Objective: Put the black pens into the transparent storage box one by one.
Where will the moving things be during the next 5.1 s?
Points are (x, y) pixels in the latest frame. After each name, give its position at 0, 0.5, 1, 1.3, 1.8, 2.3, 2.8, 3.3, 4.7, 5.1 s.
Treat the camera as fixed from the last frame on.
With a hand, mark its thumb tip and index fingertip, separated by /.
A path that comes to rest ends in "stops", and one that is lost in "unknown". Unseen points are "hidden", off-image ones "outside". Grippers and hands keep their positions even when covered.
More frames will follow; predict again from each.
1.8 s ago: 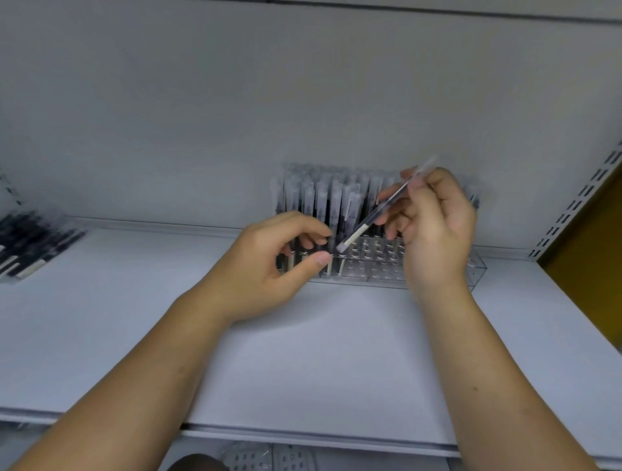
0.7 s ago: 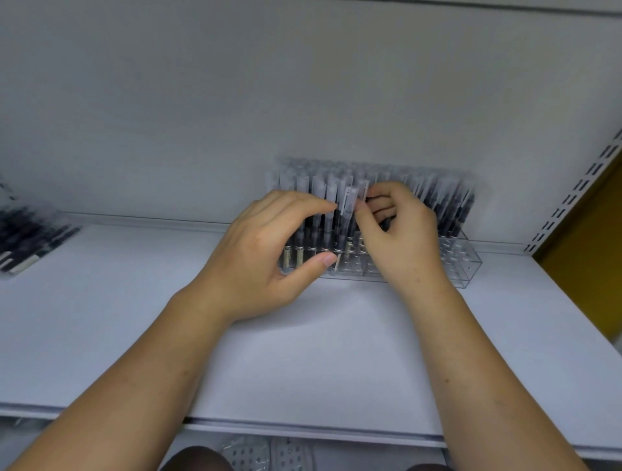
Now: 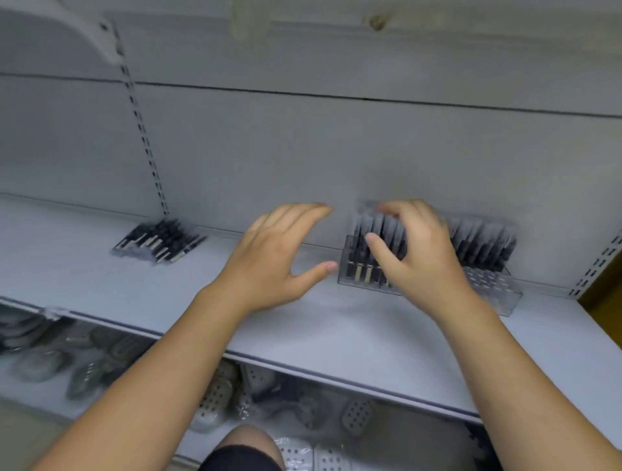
black pen with clear cap: hidden hidden hidden hidden (185, 226) (289, 215) (454, 230) (442, 228) hidden hidden
black pen with clear cap: hidden hidden hidden hidden hidden (272, 224) (391, 238) (384, 235) (403, 257) (442, 245)
black pen with clear cap: hidden hidden hidden hidden hidden (264, 214) (384, 232) (375, 235) (384, 256) (375, 251)
left hand: (334, 260)/(328, 206) (192, 251)/(174, 221) (181, 252)/(162, 236) (175, 256)/(162, 259) (171, 243)/(166, 243) (262, 238)/(281, 241) (381, 254)/(396, 261) (375, 255)/(389, 260) (380, 273)/(392, 281) (373, 266)/(386, 274)
right hand: (373, 236)/(378, 212) (226, 248)/(233, 226) (206, 253)/(209, 235) (206, 251)/(208, 236) (224, 246)/(222, 248) (296, 232)/(294, 233) (450, 232)/(444, 234) (436, 235)/(441, 234) (406, 257)/(402, 258) (451, 240)/(449, 235)

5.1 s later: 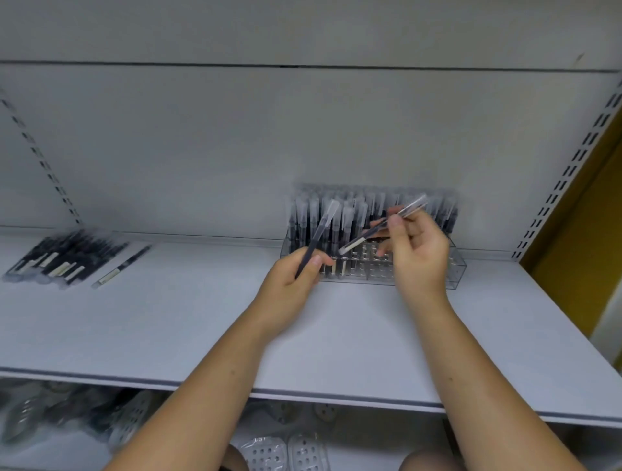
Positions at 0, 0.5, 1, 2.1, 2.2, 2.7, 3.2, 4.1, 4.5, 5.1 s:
black pen with clear cap: (383, 225) (378, 230) (360, 238) hidden hidden hidden hidden hidden hidden hidden
black pen with clear cap: (316, 240) (324, 236) (325, 237) (374, 225) (395, 213) (381, 216) (368, 229) hidden hidden hidden
bunch of black pens: hidden hidden hidden hidden hidden hidden hidden hidden (91, 255) (113, 258)
left hand: (315, 256)/(330, 263) (309, 252)/(320, 266) (314, 255)/(323, 261) (340, 271)/(337, 255) (343, 274)/(336, 248) (347, 279)/(337, 244) (346, 278)/(336, 245) (171, 262)/(148, 231) (117, 274)/(83, 253) (116, 274)/(102, 279)
right hand: (392, 219)/(389, 214) (382, 226)/(379, 217) (358, 231)/(362, 231) (374, 224)/(370, 223) (394, 216)/(390, 213) (381, 219)/(380, 218) (367, 236)/(367, 235) (198, 245)/(205, 226) (107, 259)/(113, 242) (123, 256)/(127, 250)

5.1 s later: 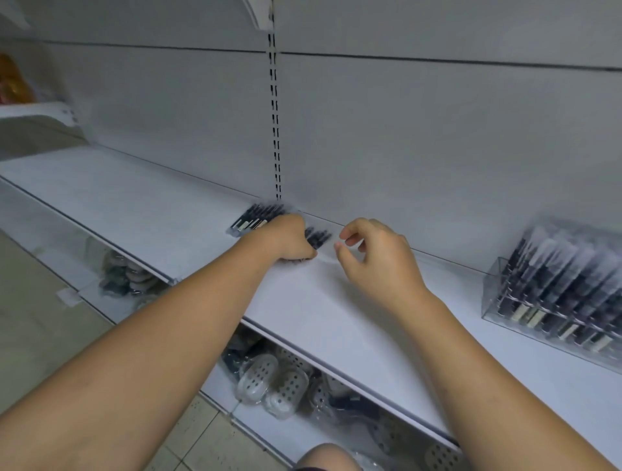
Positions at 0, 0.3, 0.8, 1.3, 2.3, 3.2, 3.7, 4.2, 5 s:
bunch of black pens: (311, 239) (319, 239) (375, 242) outside (610, 300) (612, 311) outside (603, 313) (603, 314)
left hand: (310, 255)/(297, 255) (310, 251)/(303, 241) (368, 258)/(369, 263) outside (614, 331)/(611, 333) (605, 335)/(618, 339) (618, 343)/outside (605, 333)/(610, 338) (606, 334)/(607, 339)
right hand: (340, 245)/(342, 240) (347, 245)/(348, 250) (423, 264)/(421, 271) outside outside outside outside outside outside

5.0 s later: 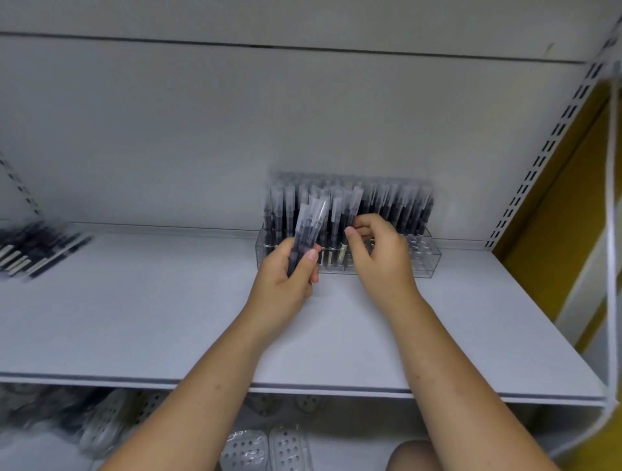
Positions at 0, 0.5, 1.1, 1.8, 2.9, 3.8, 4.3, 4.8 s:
black pen with clear cap: hidden hidden (327, 235) (384, 208) (356, 217) hidden hidden hidden
black pen with clear cap: hidden hidden hidden hidden hidden (348, 225) (381, 211) (359, 221)
left hand: (310, 250)/(316, 253) (314, 253)/(320, 252) (312, 254)/(323, 254) (304, 250)/(317, 248) (305, 251)/(319, 249) (310, 252)/(324, 268) (310, 255)/(326, 258) (310, 254)/(327, 258)
right hand: (349, 229)/(350, 225) (349, 230)/(353, 225) (331, 240)/(329, 241) (394, 205)/(396, 200) (359, 220)/(359, 214) (352, 226)/(350, 225) (385, 209)/(386, 205) (358, 220)/(360, 214)

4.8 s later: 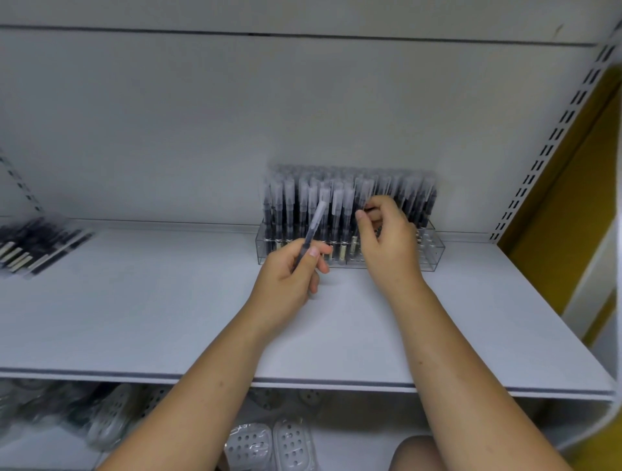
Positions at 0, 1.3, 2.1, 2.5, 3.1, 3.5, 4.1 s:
black pen with clear cap: (311, 233) (378, 207) (360, 217) (358, 220) hidden hidden hidden
bunch of black pens: hidden hidden hidden hidden (42, 246) (42, 246) (55, 241)
left hand: (311, 248)/(328, 252) (342, 267)/(334, 246) (342, 267)/(331, 245) (342, 267)/(331, 246) (160, 245)/(141, 219) (64, 264)/(35, 240) (75, 250)/(51, 248)
right hand: (359, 212)/(361, 207) (384, 203)/(376, 200) (361, 212)/(360, 209) (359, 214)/(368, 207) (188, 232)/(198, 214) (80, 256)/(83, 249) (106, 257)/(99, 262)

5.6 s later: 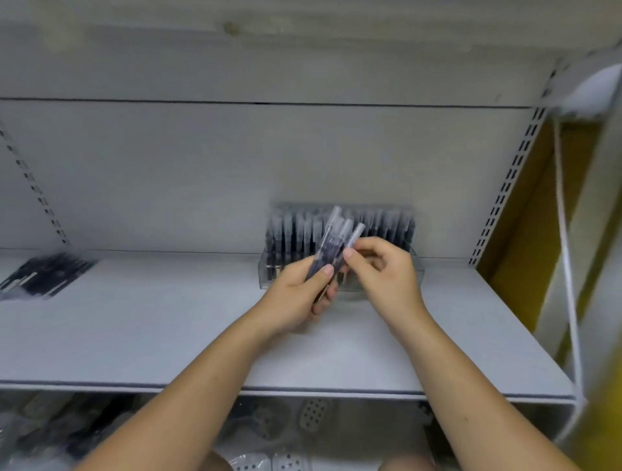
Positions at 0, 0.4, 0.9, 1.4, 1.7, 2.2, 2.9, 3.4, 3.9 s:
bunch of black pens: (328, 248) (313, 247) (316, 251) stops
black pen with clear cap: (343, 255) (381, 225) (378, 231) (359, 238) (355, 240) hidden hidden hidden hidden
black pen with clear cap: hidden hidden hidden hidden hidden (331, 257) (348, 249) (380, 230) (359, 239)
left hand: (327, 266)/(337, 274) (316, 267)/(331, 266) (314, 274)/(327, 279) (316, 275)/(330, 280) (318, 275)/(331, 280) (318, 275)/(332, 283) (319, 274)/(326, 295) (317, 276)/(327, 285) (317, 273)/(326, 283)
right hand: (347, 251)/(345, 251) (394, 217)/(394, 214) (384, 227)/(387, 217) (361, 234)/(362, 226) (357, 238)/(358, 234) (358, 239)/(353, 244) (351, 249)/(347, 252) (383, 230)/(382, 222) (359, 243)/(358, 238)

